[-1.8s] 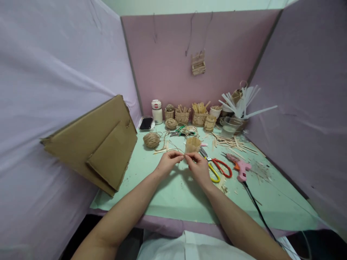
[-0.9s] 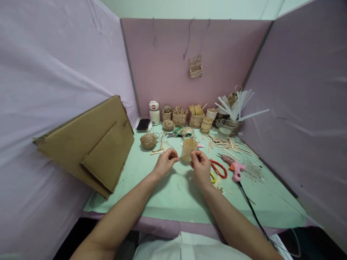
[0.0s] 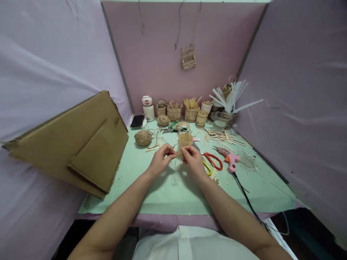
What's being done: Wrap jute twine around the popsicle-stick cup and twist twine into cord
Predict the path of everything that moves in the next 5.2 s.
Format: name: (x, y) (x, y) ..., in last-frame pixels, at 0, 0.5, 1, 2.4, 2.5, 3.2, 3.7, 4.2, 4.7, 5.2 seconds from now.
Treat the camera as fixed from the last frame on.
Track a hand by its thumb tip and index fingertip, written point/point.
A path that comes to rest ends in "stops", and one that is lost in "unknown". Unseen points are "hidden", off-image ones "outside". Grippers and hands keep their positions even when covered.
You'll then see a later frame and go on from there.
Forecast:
short piece of jute twine: (178, 155) (180, 154) (174, 150) (178, 151) (178, 151) (177, 150) (177, 152) (178, 152) (177, 150) (173, 149)
right hand: (182, 147)/(182, 150) (187, 145)/(187, 149) (178, 155)/(176, 151) (180, 150)/(178, 153) (180, 150)/(178, 152) (180, 152)/(178, 152) (179, 152)/(177, 154) (179, 150)/(178, 152) (187, 145)/(188, 148) (183, 148)/(185, 150)

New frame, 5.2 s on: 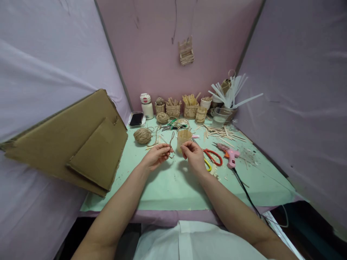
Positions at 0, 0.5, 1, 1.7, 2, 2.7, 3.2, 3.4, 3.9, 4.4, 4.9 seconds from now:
left hand: (172, 148)/(171, 147) (170, 148)/(171, 143) (171, 148)/(173, 146) (176, 153)/(175, 156) (175, 154)/(175, 156) (174, 149)/(175, 149) (175, 152)/(177, 152) (176, 152)/(177, 153) (176, 151)/(176, 154) (176, 151)/(174, 152) (176, 149)/(175, 151)
right hand: (181, 145)/(184, 146) (177, 148)/(179, 151) (177, 148)/(178, 147) (183, 146)/(182, 147) (182, 147)/(180, 148) (178, 152)/(179, 146) (180, 146)/(179, 149) (180, 146)/(179, 149) (177, 148)/(177, 150) (178, 148)/(175, 149) (178, 149)/(174, 149)

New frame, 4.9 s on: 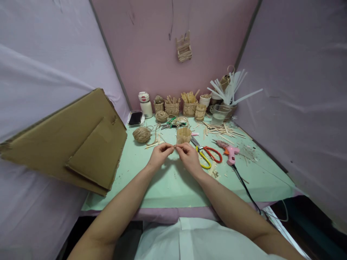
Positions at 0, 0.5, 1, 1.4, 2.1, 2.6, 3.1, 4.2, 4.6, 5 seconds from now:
short piece of jute twine: (175, 147) (175, 146) (175, 147) (173, 151) (175, 146) (176, 147) (176, 152) (173, 151) (175, 156) (174, 157)
left hand: (175, 148)/(175, 149) (175, 148)/(176, 149) (176, 148)/(176, 149) (174, 149)/(174, 150) (175, 149)/(176, 149) (172, 149)/(173, 152) (175, 150)/(174, 154) (171, 151)/(172, 153) (170, 155)/(170, 157) (168, 160)/(169, 162)
right hand: (177, 147)/(174, 147) (179, 146)/(178, 145) (177, 147)/(175, 147) (177, 149)/(175, 150) (177, 147)/(176, 148) (185, 142)/(184, 145) (185, 140)/(186, 143) (176, 148)/(175, 150) (182, 147)/(180, 149) (181, 147)/(179, 149)

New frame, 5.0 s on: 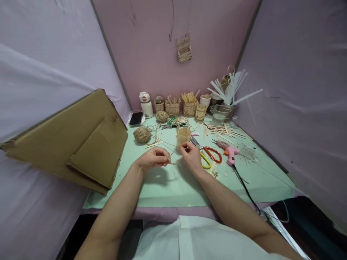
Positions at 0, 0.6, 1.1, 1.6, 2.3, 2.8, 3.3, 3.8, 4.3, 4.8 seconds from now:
short piece of jute twine: (174, 157) (174, 145) (173, 150) stops
left hand: (168, 159)/(169, 161) (172, 148)/(173, 148) (173, 149)/(174, 150) (174, 150)/(176, 151) (173, 148)/(173, 150) (174, 149)/(175, 150) (175, 149)/(175, 151) (174, 149)/(174, 150) stops

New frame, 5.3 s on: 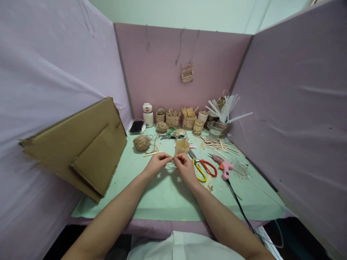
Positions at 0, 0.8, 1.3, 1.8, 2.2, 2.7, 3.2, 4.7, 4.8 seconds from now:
right hand: (175, 157)/(174, 160) (175, 158)/(175, 159) (176, 157)/(174, 160) (177, 157)/(176, 160) (182, 153)/(181, 156) (173, 158)/(173, 157) (175, 158)/(175, 159) stops

